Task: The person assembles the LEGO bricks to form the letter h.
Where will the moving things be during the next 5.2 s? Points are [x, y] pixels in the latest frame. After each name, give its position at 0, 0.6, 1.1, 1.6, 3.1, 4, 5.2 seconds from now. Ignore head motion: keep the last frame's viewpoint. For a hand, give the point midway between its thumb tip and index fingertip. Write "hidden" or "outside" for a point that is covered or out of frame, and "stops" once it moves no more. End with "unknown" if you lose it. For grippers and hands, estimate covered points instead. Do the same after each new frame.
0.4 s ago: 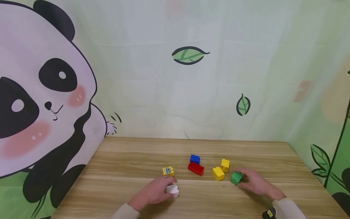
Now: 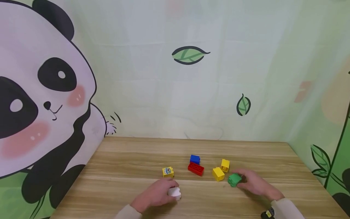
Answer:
white square brick: [174, 193] [177, 195] [181, 195] [180, 194] [180, 195] stops
green square brick: [234, 179] [230, 183] [224, 184] [217, 184] [195, 188] [187, 189] [184, 189]
right hand: [227, 173] [222, 179] [217, 180] [211, 180] [190, 180] [182, 182] [180, 183]

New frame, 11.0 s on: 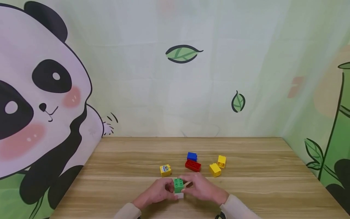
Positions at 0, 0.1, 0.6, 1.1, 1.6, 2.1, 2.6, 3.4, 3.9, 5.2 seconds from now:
white square brick: [179, 195] [179, 195] [180, 191] [180, 186] [180, 181] stops
green square brick: [178, 186] [179, 185] [178, 182] [179, 176] [180, 173] stops
yellow brick with printed picture: [166, 170] [166, 170] [166, 170] [166, 170] [166, 170] [166, 170] [166, 170] [165, 170] [165, 170] [161, 179]
left hand: [174, 187] [174, 187] [175, 184] [176, 180] [177, 175] [171, 176] [162, 170] [163, 164] [166, 164] [162, 175]
right hand: [175, 180] [176, 180] [176, 176] [178, 170] [178, 166] [185, 167] [198, 164] [207, 164] [207, 166] [207, 168]

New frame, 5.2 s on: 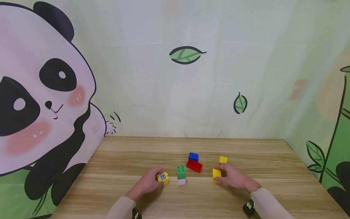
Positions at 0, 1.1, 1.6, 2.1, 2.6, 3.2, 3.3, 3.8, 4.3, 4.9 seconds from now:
yellow brick with printed picture: [163, 178] [165, 190] [169, 193] [173, 195] [176, 196] [176, 197] [176, 197] [179, 198] [184, 198] [185, 198]
plain yellow square brick: [217, 175] [220, 182] [221, 185] [218, 185] [219, 186] [218, 184] [217, 185] [217, 185] [215, 185] [213, 185]
left hand: [163, 175] [166, 186] [169, 189] [172, 191] [175, 191] [173, 191] [173, 191] [176, 193] [182, 193] [181, 193]
right hand: [209, 168] [212, 176] [214, 180] [212, 180] [212, 180] [211, 179] [211, 179] [210, 179] [208, 180] [207, 180]

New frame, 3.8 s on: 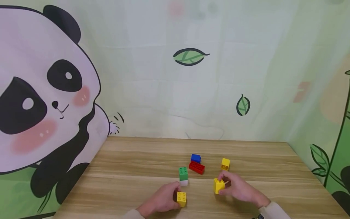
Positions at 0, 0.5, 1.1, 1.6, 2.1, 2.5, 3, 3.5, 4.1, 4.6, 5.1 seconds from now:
yellow brick with printed picture: [182, 199] [186, 199] [187, 199] [193, 197] [199, 195] [203, 195] [207, 194] [210, 193] [213, 194] stops
plain yellow square brick: [219, 186] [217, 186] [215, 187] [215, 186] stops
left hand: [178, 193] [184, 194] [183, 194] [188, 192] [194, 191] [197, 191] [201, 189] [204, 187] [206, 185] stops
right hand: [213, 181] [211, 181] [209, 182] [208, 181] [208, 179] [208, 178] stops

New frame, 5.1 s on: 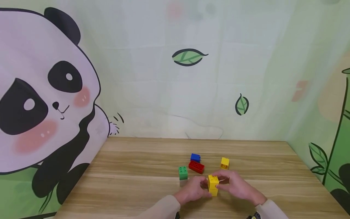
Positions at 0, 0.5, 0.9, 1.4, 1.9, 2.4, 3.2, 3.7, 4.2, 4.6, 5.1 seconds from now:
yellow brick with printed picture: [213, 193] [213, 193] [214, 192] [213, 192] [213, 193] [216, 190] [224, 185] stops
plain yellow square brick: [213, 182] [213, 183] [213, 182] [214, 182] [213, 183] [216, 181] [224, 176] stops
left hand: [206, 184] [206, 184] [206, 184] [207, 184] [207, 184] [209, 183] [215, 178] [216, 177] [208, 176] [202, 172] [189, 166]
right hand: [208, 176] [208, 177] [208, 177] [208, 177] [209, 179] [211, 177] [218, 171] [218, 171] [218, 169] [217, 168] [214, 165]

